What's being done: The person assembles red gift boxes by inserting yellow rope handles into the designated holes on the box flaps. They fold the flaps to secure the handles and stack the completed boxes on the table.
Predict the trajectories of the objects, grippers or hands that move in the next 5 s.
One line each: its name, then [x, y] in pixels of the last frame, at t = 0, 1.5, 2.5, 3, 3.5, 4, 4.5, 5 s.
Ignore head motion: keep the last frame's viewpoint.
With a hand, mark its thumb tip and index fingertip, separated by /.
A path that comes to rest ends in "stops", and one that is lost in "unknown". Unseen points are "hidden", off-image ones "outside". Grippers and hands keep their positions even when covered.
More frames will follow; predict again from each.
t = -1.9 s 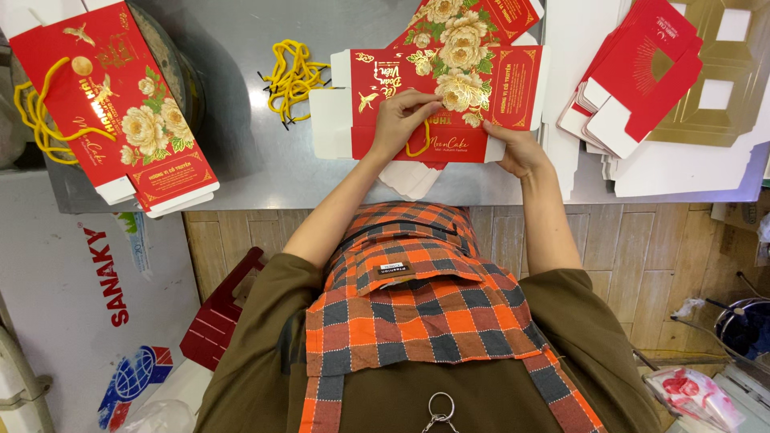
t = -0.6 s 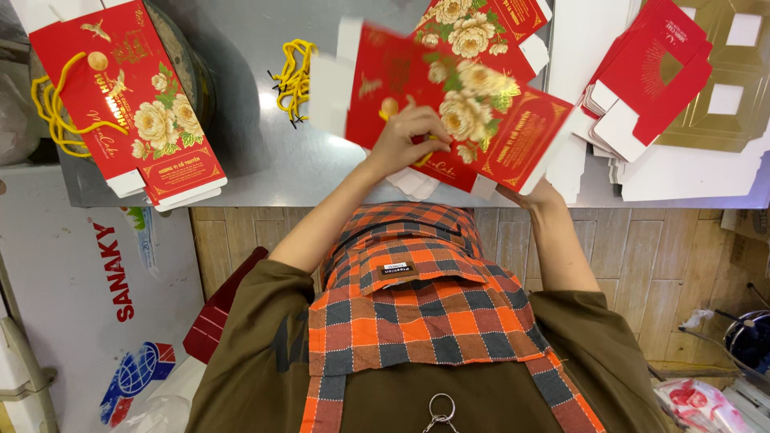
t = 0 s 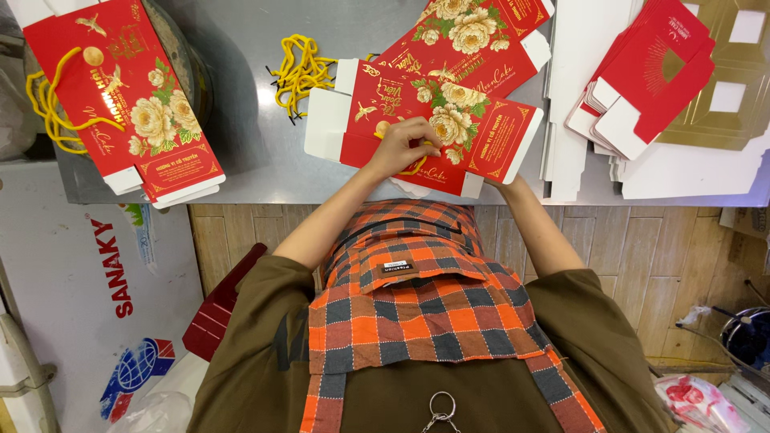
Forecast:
red floral gift box: [427, 129] [425, 112] [428, 105] [411, 112] [400, 159] [399, 161] [395, 168] [394, 167]
yellow rope handle: [414, 166] [376, 120] hidden hidden [355, 126] [357, 126] stops
left hand: [439, 152]/[437, 146] [428, 123]/[423, 125] [332, 129]/[332, 102] [255, 68]/[253, 67] [432, 125]/[434, 120] [421, 126]/[420, 120] [437, 148]/[431, 129] [444, 151]/[437, 131]
right hand: [470, 151]/[471, 128] [459, 179]/[455, 159] [500, 93]/[493, 86] [487, 105]/[477, 82] [461, 131]/[450, 131] [451, 137]/[442, 140] [474, 141]/[447, 138] [452, 141]/[446, 138]

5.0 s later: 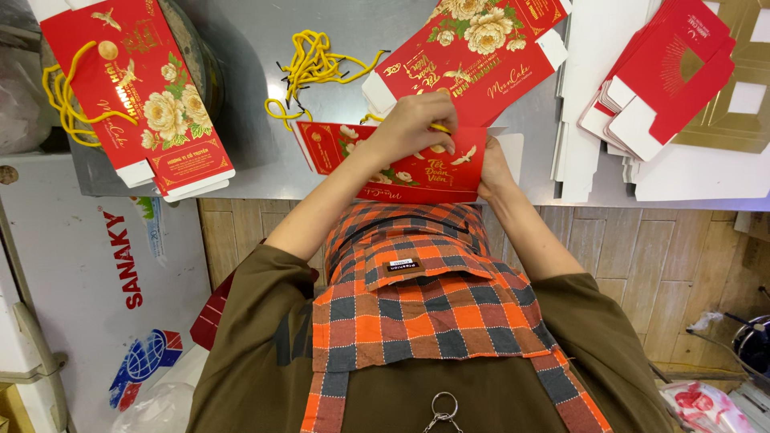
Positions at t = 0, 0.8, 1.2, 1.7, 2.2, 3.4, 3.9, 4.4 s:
red floral gift box: [403, 161] [401, 164] [405, 157] [402, 161] [403, 162] [447, 107] [437, 113] [444, 108]
yellow rope handle: [440, 127] [441, 127] [451, 135] [448, 133] [442, 121] [381, 52] [436, 56] [450, 56]
left hand: [454, 145]/[447, 125] [442, 110]/[434, 110] [459, 123]/[447, 120] [456, 120]/[446, 116] [443, 100]/[436, 97] [284, 49]/[287, 41] [415, 113]/[385, 91] [353, 112]/[369, 118]
right hand: [462, 136]/[456, 133] [465, 139]/[449, 142] [458, 148]/[447, 146] [468, 149]/[460, 140] [481, 134]/[455, 135] [513, 78]/[522, 69] [404, 94]/[397, 96] [417, 85]/[416, 79]

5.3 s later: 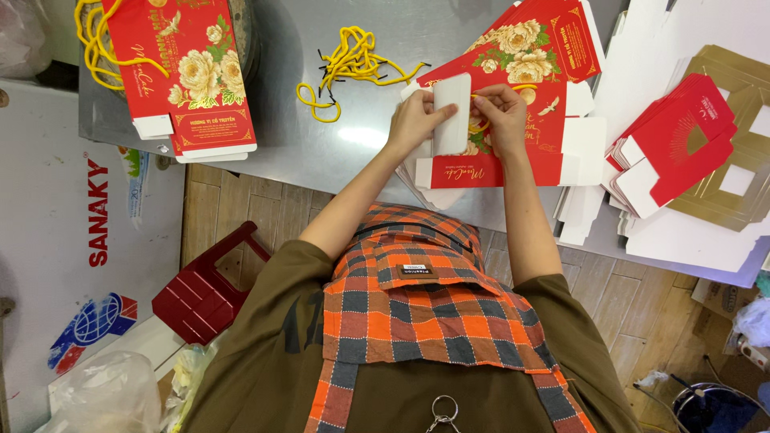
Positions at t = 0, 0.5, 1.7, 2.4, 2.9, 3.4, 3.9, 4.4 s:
red floral gift box: [505, 135] [514, 115] [574, 137] [585, 133] [583, 134] [560, 143] [558, 135] [551, 125]
yellow rope handle: hidden hidden hidden [540, 109] [552, 104] [531, 126] [529, 112] [527, 101]
yellow rope handle: [520, 88] [564, 71] [654, 89] [663, 115] [646, 136] [646, 145] [616, 142] [575, 161]
left hand: [455, 107]/[439, 104] [451, 109]/[461, 86] [485, 162]/[507, 111] [485, 174]/[504, 120] [482, 152]/[505, 149] [487, 141]/[495, 132] [483, 144]/[481, 125] [492, 160]/[504, 151]
right hand: [477, 98]/[478, 94] [517, 95]/[524, 88] [592, 106]/[609, 100] [574, 125]/[592, 130] [580, 132]/[591, 143] [533, 154]/[542, 159] [547, 145]/[565, 147] [603, 156]/[603, 155]

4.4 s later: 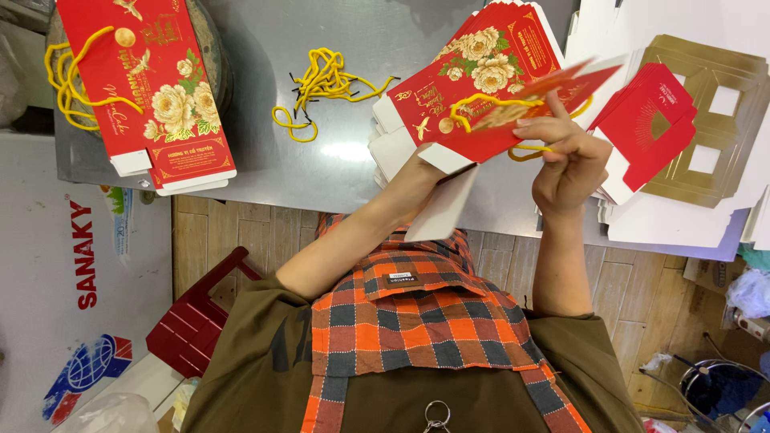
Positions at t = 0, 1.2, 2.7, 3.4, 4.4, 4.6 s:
red floral gift box: [511, 120] [484, 84] [509, 73] [502, 66] [490, 75] [497, 77]
yellow rope handle: [487, 100] [463, 66] [451, 26] [450, 26] [466, 55] [486, 67]
yellow rope handle: [535, 150] [522, 130] hidden hidden [508, 137] [516, 129]
left hand: [463, 159]/[474, 150] [472, 202]/[465, 136] [459, 178]/[458, 138] [453, 187]/[461, 160] [419, 140]/[429, 121] [415, 132]/[431, 119]
right hand: [558, 143]/[561, 143] [544, 141]/[538, 134] [509, 140]/[493, 117] [518, 126]/[490, 143] [489, 138]/[494, 145] [519, 130]/[514, 141]

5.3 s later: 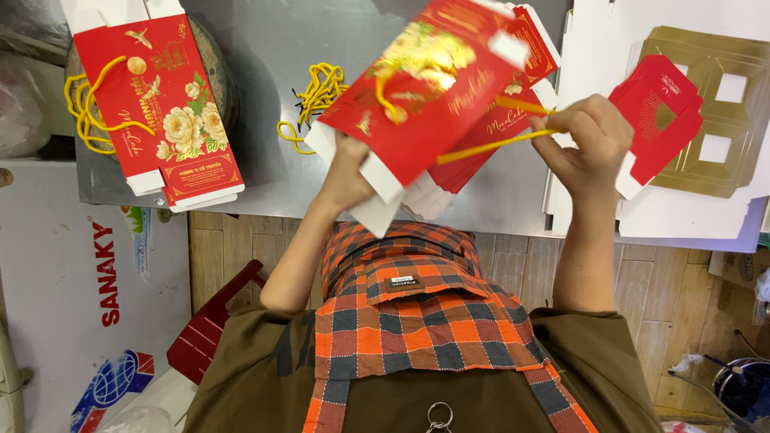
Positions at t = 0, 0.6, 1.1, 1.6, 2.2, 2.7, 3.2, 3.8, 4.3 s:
red floral gift box: [419, 96] [438, 144] [432, 125] [470, 117] [471, 88] [332, 85] [309, 155] [265, 96] [274, 109]
yellow rope handle: [385, 94] [443, 141] [481, 164] [474, 169] [491, 165] [393, 110] [325, 141] [247, 79] [259, 81]
yellow rope handle: [529, 133] [462, 176] [475, 177] [469, 194] hidden hidden [237, 82] hidden hidden
left hand: [394, 173]/[395, 146] [397, 206]/[416, 184] [367, 159]/[364, 164] [447, 124]/[439, 79] [396, 80]/[426, 92] [278, 138]/[287, 128] [234, 201]/[259, 176] [206, 133]/[155, 124] [294, 151]/[264, 110]
right hand: [528, 117]/[552, 122] [467, 155]/[460, 139] [503, 179]/[498, 164] [491, 169]/[493, 164] [539, 109]/[521, 81] [394, 137]/[385, 118] [277, 117]/[253, 100] [264, 137]/[262, 73] [409, 100]/[417, 72]

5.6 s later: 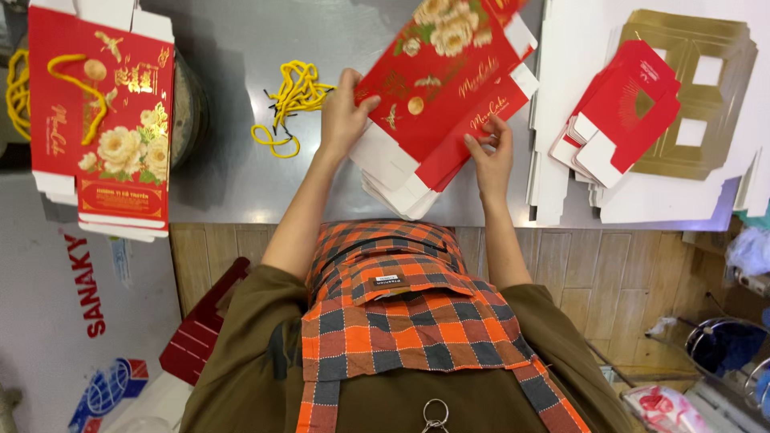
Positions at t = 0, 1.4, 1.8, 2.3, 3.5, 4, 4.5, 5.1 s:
red floral gift box: [436, 82] [298, 185] [324, 190] [313, 168] [271, 105] [254, 106] [273, 105] [270, 108]
yellow rope handle: hidden hidden hidden hidden [372, 106] [377, 118] [382, 123] [388, 110]
left hand: [376, 100]/[359, 86] [283, 164]/[278, 147] [296, 211]/[312, 193] [268, 172]/[295, 169] [259, 134]/[292, 119] [246, 152]/[312, 134] [331, 169]/[315, 133] [330, 154]/[323, 114]
right hand: [466, 137]/[490, 115] [409, 132]/[402, 111] [401, 146]/[391, 127] [329, 44]/[329, 36] [340, 119]/[351, 112] [334, 128]/[346, 123] [340, 142]/[348, 138] [354, 121]/[369, 119]

